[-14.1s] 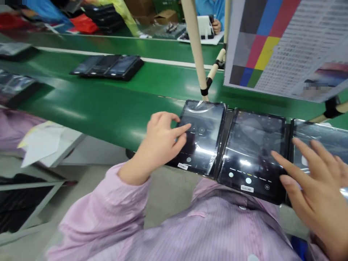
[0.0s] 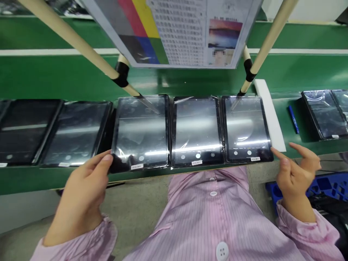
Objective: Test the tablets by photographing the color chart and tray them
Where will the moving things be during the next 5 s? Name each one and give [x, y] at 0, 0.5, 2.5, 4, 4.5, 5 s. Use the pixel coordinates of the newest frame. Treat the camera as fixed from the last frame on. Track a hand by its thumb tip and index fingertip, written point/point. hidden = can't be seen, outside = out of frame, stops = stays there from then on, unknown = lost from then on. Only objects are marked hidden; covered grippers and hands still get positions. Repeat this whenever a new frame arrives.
black tablet with protective film: [141, 132] [132, 126] [168, 113] [134, 134] stops
black tablet with protective film: [197, 130] [197, 130] hidden [195, 120] [170, 78] [173, 75]
left hand: [112, 155]/[114, 154] [68, 140]/[84, 126] [69, 162]/[62, 134] [145, 171]/[156, 147] [174, 164]/[89, 128] [183, 157]/[85, 128]
right hand: [282, 158]/[273, 148] [212, 140]/[203, 127] unknown

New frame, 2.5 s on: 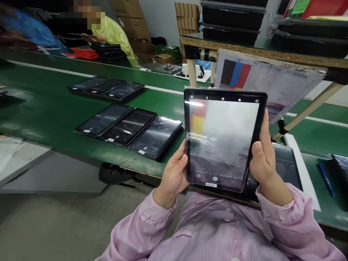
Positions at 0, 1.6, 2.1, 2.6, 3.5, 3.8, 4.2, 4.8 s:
black tablet with protective film: [223, 141] [188, 148] stops
black tablet with protective film: hidden [258, 152] [249, 129] [250, 127] [246, 151] [239, 156] [242, 160] [242, 160]
black tablet with protective film: [284, 165] [284, 165] [284, 165] [284, 165] [284, 165] [284, 165] [275, 175] [283, 177]
left hand: [189, 154]/[186, 139] [212, 174]/[216, 161] [230, 177]/[200, 140] [232, 175]/[199, 140] [214, 156]/[210, 142] [222, 149]/[218, 141] [236, 168]/[236, 159] [259, 187]/[266, 198]

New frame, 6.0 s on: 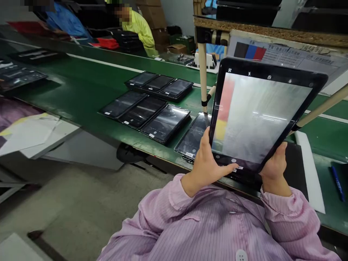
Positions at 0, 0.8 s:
black tablet with protective film: [261, 116] [255, 136]
left hand: [238, 164]/[208, 126] [218, 142]/[218, 129]

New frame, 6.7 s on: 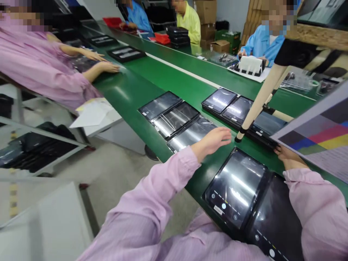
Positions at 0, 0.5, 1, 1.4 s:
black tray of three tablets: hidden [226, 99] [216, 99] [213, 101]

